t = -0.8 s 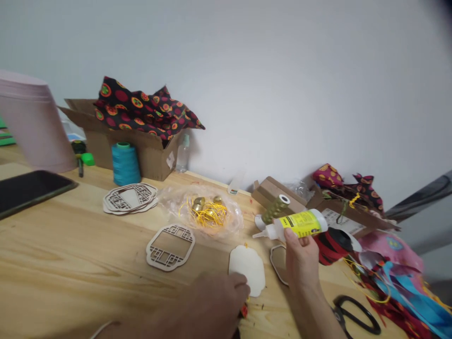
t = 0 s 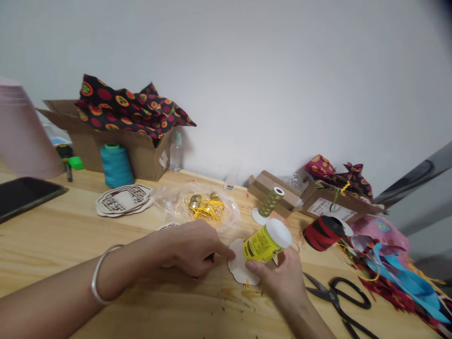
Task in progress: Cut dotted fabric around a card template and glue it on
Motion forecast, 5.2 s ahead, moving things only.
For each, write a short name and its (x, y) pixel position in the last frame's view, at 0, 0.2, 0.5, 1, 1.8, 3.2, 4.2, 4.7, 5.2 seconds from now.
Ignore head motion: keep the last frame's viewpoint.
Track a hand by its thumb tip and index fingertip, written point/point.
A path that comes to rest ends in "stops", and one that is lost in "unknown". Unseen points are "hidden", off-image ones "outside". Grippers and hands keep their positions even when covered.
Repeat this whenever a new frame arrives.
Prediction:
right hand: (246, 260)/(252, 242) (243, 256)/(251, 237) (244, 258)/(249, 243) (244, 259)/(248, 246) (246, 257)/(248, 246) (250, 259)/(250, 247) (253, 263)/(254, 251) (255, 264)/(254, 251) (257, 266)/(256, 253)

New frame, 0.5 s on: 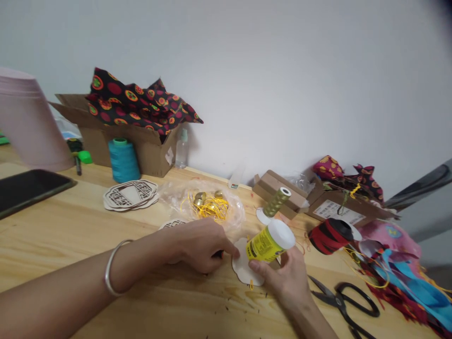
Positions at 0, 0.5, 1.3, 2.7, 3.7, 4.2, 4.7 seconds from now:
glue bottle with yellow label: (268, 242) (268, 241) (267, 240) (269, 239) (274, 246) (273, 244) (276, 246)
right hand: (249, 257)/(254, 242) (249, 259)/(253, 245) (252, 256)/(253, 246) (255, 259)/(255, 246) (259, 263)/(259, 251) (261, 264)/(259, 251) (263, 266)/(261, 253)

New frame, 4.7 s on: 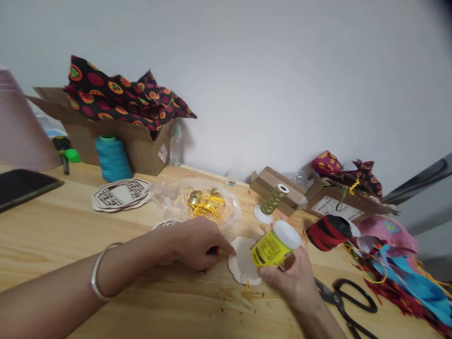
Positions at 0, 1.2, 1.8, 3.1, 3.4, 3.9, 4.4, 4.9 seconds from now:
glue bottle with yellow label: (273, 246) (305, 239) (288, 254) (295, 252) (295, 249) (295, 250) (298, 248) (307, 243)
right hand: (259, 267)/(258, 253) (291, 251)/(289, 241) (272, 269)/(276, 262) (280, 263)/(281, 255) (280, 261)/(282, 252) (284, 260)/(285, 250) (283, 260)/(286, 251) (289, 251)/(292, 245)

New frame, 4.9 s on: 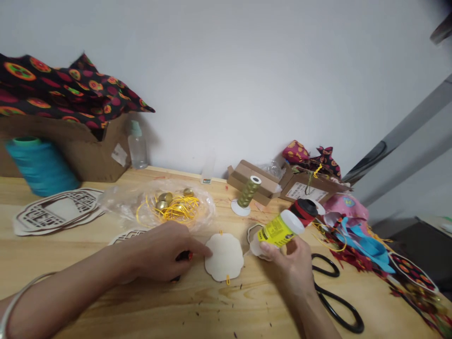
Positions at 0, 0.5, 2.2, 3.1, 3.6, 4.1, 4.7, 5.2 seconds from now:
glue bottle with yellow label: (280, 231) (272, 237) (336, 276) (305, 231) stops
small piece of black dotted fabric: (184, 257) (184, 258) hidden (188, 286) (214, 312) outside (226, 301) (224, 302)
right hand: (261, 242)/(265, 236) (256, 248)/(259, 239) (347, 277)/(320, 253) (331, 234)/(317, 240) unknown

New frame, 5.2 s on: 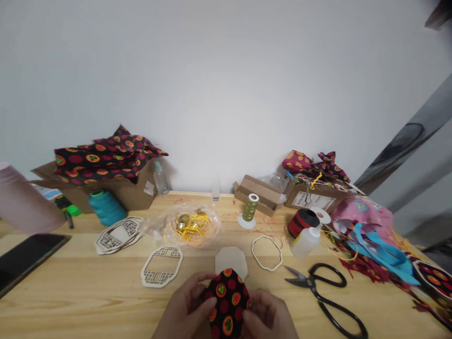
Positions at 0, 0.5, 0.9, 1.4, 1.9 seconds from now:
small piece of black dotted fabric: (227, 303) (227, 286) (231, 267) stops
left hand: (219, 299)/(220, 279) (214, 270)/(213, 253) (222, 250)/(223, 251) (218, 259)/(227, 254) (218, 257)/(227, 256)
right hand: (243, 309)/(238, 305) (241, 280)/(239, 286) (246, 269)/(243, 268) (245, 270)/(240, 272) unknown

